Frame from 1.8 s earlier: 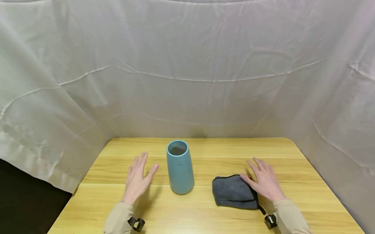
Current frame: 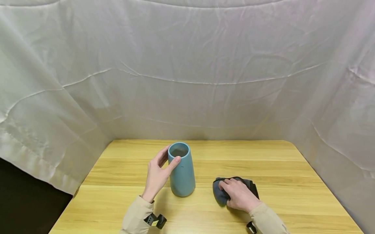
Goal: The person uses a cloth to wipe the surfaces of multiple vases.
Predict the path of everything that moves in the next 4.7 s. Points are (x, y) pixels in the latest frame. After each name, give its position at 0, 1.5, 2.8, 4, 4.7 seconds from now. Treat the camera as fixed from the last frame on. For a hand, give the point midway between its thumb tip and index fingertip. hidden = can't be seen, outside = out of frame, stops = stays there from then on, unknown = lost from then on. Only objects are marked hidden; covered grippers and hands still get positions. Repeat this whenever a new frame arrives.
blue ceramic vase: (182, 171) (189, 173) hidden (189, 174) (189, 174)
dark gray cloth: (235, 192) (208, 168) (205, 170) (204, 179) (203, 173)
left hand: (177, 152) (185, 154) unknown
right hand: (227, 195) (212, 160) (207, 165) (202, 171) (202, 161)

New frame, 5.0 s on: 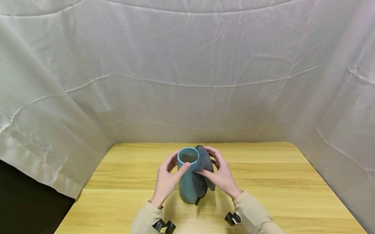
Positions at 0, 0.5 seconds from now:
right hand: (201, 159) (202, 168)

